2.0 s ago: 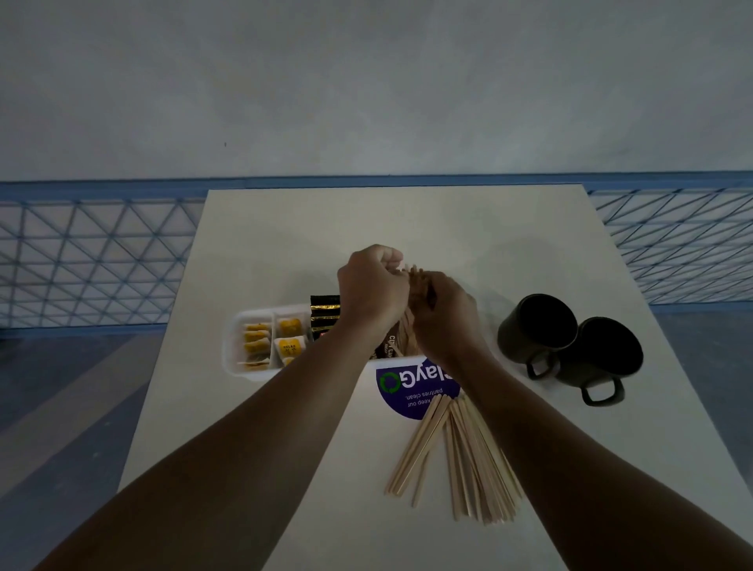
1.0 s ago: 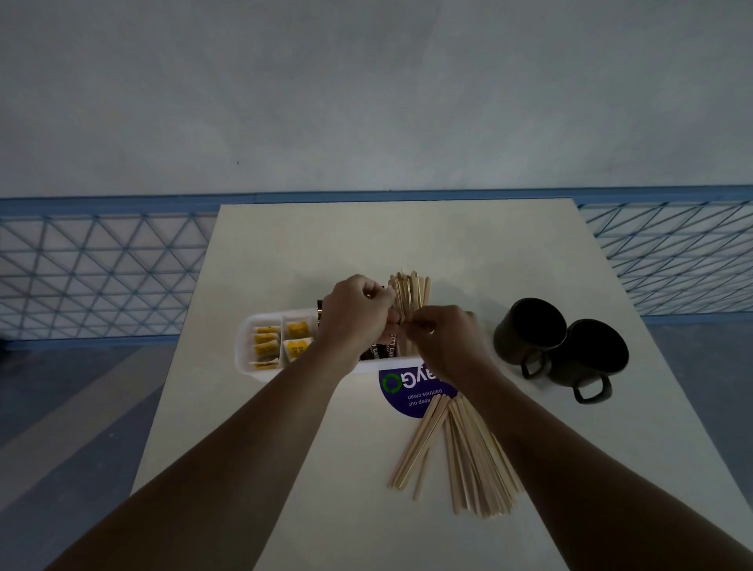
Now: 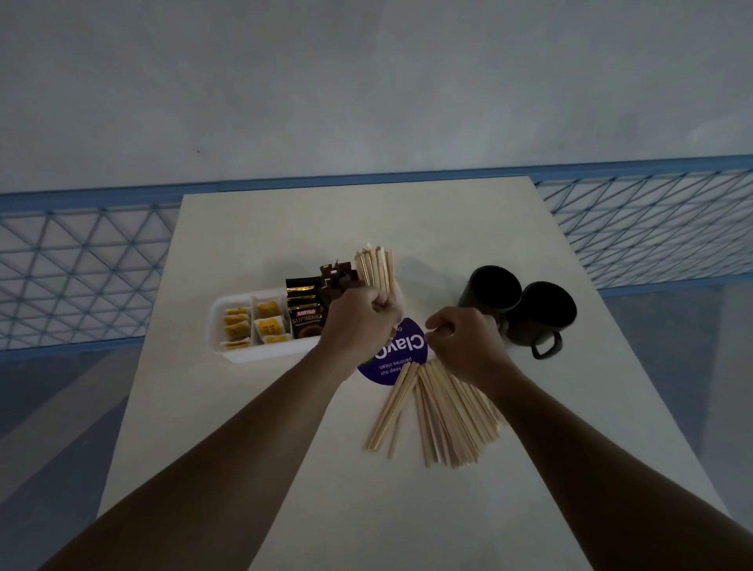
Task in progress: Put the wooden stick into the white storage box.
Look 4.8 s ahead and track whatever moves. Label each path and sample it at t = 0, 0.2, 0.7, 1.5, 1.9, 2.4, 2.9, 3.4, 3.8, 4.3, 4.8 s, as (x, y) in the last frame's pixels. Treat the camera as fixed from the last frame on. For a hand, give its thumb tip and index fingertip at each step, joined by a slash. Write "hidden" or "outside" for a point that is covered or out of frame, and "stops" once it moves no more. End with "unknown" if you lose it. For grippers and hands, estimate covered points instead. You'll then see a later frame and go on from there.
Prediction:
bunch of wooden sticks: hidden hidden hidden hidden hidden (389, 408) (382, 393) (392, 394) (386, 386) (381, 354) (363, 254)
bunch of wooden sticks: hidden hidden hidden hidden hidden (465, 404) (465, 394) (470, 394) (469, 387) (464, 349) (430, 268)
left hand: (399, 305)/(398, 311) (410, 350)/(403, 346) (455, 400)/(394, 365) (415, 394)/(406, 394) (421, 395)/(398, 386) (404, 393)/(391, 389) (404, 392)/(389, 391) (395, 406)/(385, 389) (388, 394)/(382, 383) (407, 349)/(409, 353) (370, 239)/(384, 237)
right hand: (425, 331)/(429, 322) (451, 368)/(445, 353) (461, 391)/(478, 374) (456, 396)/(461, 396) (455, 386)/(461, 395) (447, 385)/(452, 391) (455, 383)/(461, 370) (456, 388)/(460, 393) (461, 390)/(461, 390) (447, 348)/(443, 357) (423, 264)/(403, 263)

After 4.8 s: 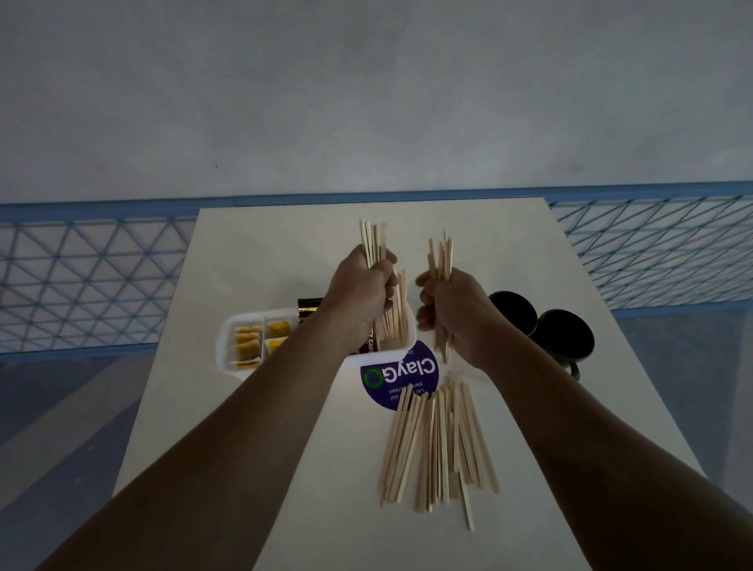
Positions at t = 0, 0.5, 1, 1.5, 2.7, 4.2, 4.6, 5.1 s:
bunch of wooden sticks: (375, 277) (372, 274) (384, 297) hidden hidden hidden hidden hidden
bunch of wooden sticks: (442, 292) (423, 272) (422, 282) (395, 296) hidden hidden hidden hidden
left hand: (383, 263)/(397, 260) (383, 247)/(394, 271) (396, 261)/(393, 262) (374, 244)/(379, 244) (373, 306)/(364, 292) (402, 365)/(388, 362) (422, 513)/(397, 498) (411, 528)/(397, 499)
right hand: (435, 288)/(415, 286) (409, 265)/(402, 273) (401, 273)/(397, 281) (385, 289)/(385, 295) (403, 360)/(414, 339) (417, 372)/(432, 357) (456, 459)/(457, 445) (477, 463)/(477, 453)

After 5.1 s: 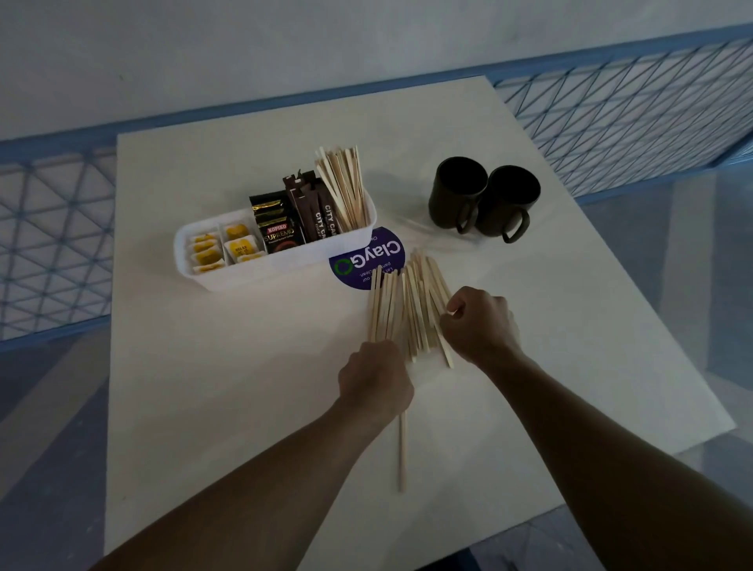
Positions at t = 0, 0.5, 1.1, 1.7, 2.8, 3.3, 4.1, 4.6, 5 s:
single wooden stick: (402, 436) (377, 418) (390, 349) (390, 344) hidden hidden hidden hidden hidden
bunch of wooden sticks: hidden hidden hidden (391, 316) (377, 301) (378, 302) (370, 267) (336, 145) (323, 135)
bunch of wooden sticks: hidden hidden hidden (429, 304) (435, 298) (428, 284) (431, 246) (413, 165) (375, 131)
left hand: (400, 377)/(384, 360) (402, 369)/(387, 361) (404, 298)/(381, 307) (399, 282)/(363, 269) (386, 303)/(369, 294) (376, 300)/(366, 287) (374, 269)/(380, 260) (335, 127)/(356, 133) (324, 122)/(332, 119)
right hand: (449, 311)/(449, 305) (450, 306)/(448, 301) (438, 287)/(452, 272) (423, 285)/(437, 293) (430, 291)/(437, 286) (420, 280)/(425, 275) (427, 238)/(418, 241) (415, 165)/(398, 158) (370, 139)/(360, 134)

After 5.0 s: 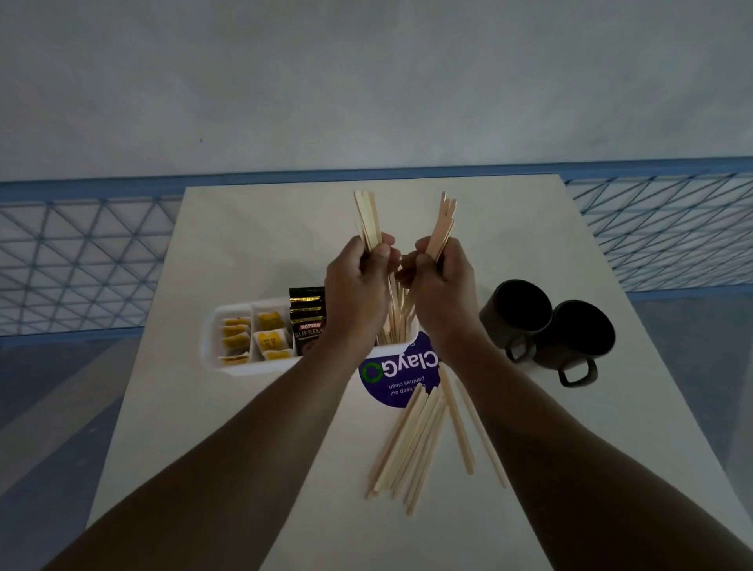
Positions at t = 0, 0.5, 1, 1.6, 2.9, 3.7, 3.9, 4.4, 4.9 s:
bunch of wooden sticks: (375, 253) (384, 292) (381, 296) (383, 296) hidden hidden hidden hidden hidden
bunch of wooden sticks: (432, 253) (402, 287) (399, 294) (403, 284) hidden hidden hidden hidden hidden
bunch of wooden sticks: (398, 441) (398, 441) (398, 441) (398, 441) (402, 439) (383, 422) (383, 423) (379, 434) (376, 411)
bunch of wooden sticks: hidden hidden hidden hidden (457, 423) (440, 442) (452, 447) (459, 431) (471, 400)
left hand: (379, 243)/(388, 237) (387, 254)/(375, 228) (370, 258)/(362, 227) (361, 266)/(371, 232) (411, 442)/(388, 414) (379, 437)/(375, 424) (378, 444)/(369, 427) (374, 445)/(368, 419) (382, 424)/(368, 414)
right hand: (425, 259)/(415, 253) (402, 288)/(394, 289) (397, 289)/(396, 282) (399, 276)/(397, 270) (427, 420)/(475, 405) (446, 429)/(444, 424) (446, 432)/(453, 428) (447, 420)/(452, 418) (460, 390)/(458, 394)

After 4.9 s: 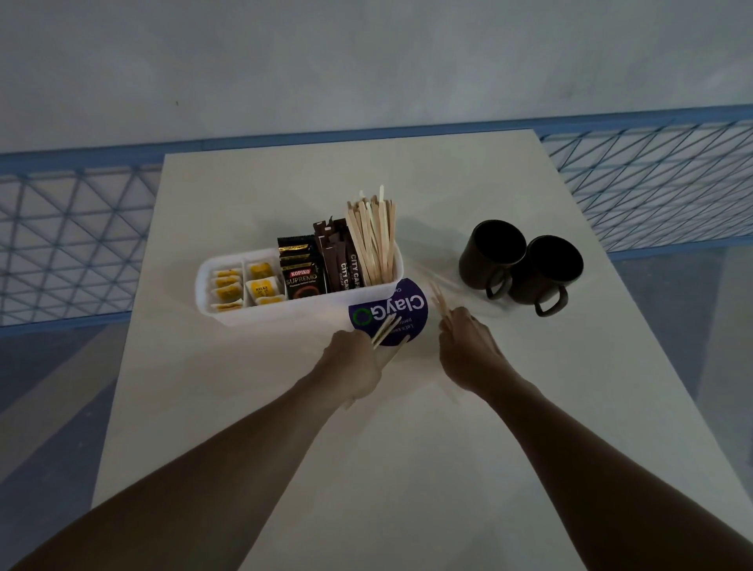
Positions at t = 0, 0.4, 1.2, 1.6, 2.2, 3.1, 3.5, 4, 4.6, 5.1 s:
bunch of wooden sticks: (368, 351) (370, 348) (377, 326) (357, 211) (363, 227) (359, 245) hidden hidden hidden hidden
bunch of wooden sticks: (456, 332) (454, 336) (454, 315) (428, 202) (406, 215) (383, 236) hidden hidden hidden hidden
single wooden stick: hidden hidden hidden hidden hidden (338, 278) (338, 278) (333, 286) (330, 271) (348, 241)
left hand: (374, 360)/(361, 353) (381, 359)/(366, 338) (388, 328)/(384, 335) (364, 225)/(382, 216) (382, 222)/(381, 216) (327, 210)/(330, 186) (303, 236)/(303, 229) (307, 284)/(310, 288) (305, 266)/(315, 274) (348, 224)/(336, 219)
right hand: (445, 324)/(444, 328) (442, 321)/(439, 331) (442, 290)/(428, 298) (417, 201)/(398, 197) (397, 215)/(380, 218) (385, 231)/(385, 234) (386, 230)/(388, 234) (386, 239)/(385, 241) stops

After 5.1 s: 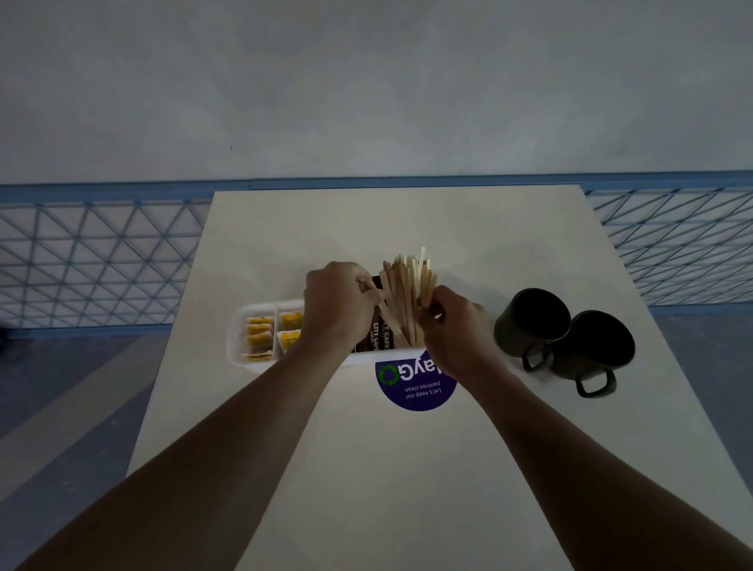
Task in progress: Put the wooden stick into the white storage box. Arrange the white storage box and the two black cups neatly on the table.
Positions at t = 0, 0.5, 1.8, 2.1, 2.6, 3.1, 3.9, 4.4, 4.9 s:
white storage box: (334, 333) (334, 333) (334, 333) (334, 333) (334, 333) (334, 333) (334, 333) (333, 337) (328, 315)
single wooden stick: hidden hidden hidden (387, 323) (378, 313) (403, 305) hidden hidden hidden
left hand: (384, 288)/(372, 281) (394, 278)/(381, 258) (393, 272)/(381, 237) (376, 285)/(362, 253) (348, 279)/(345, 278) (404, 286)/(406, 289) (350, 287)/(321, 263) (292, 377)/(238, 336) (278, 344)/(242, 312)
right hand: (421, 302)/(422, 305) (418, 303)/(420, 311) (421, 289)/(436, 241) (425, 307)/(450, 268) (420, 329)/(441, 291) (421, 327)/(425, 295) (397, 344)/(426, 311) (374, 363)/(415, 314) (367, 341)/(410, 298)

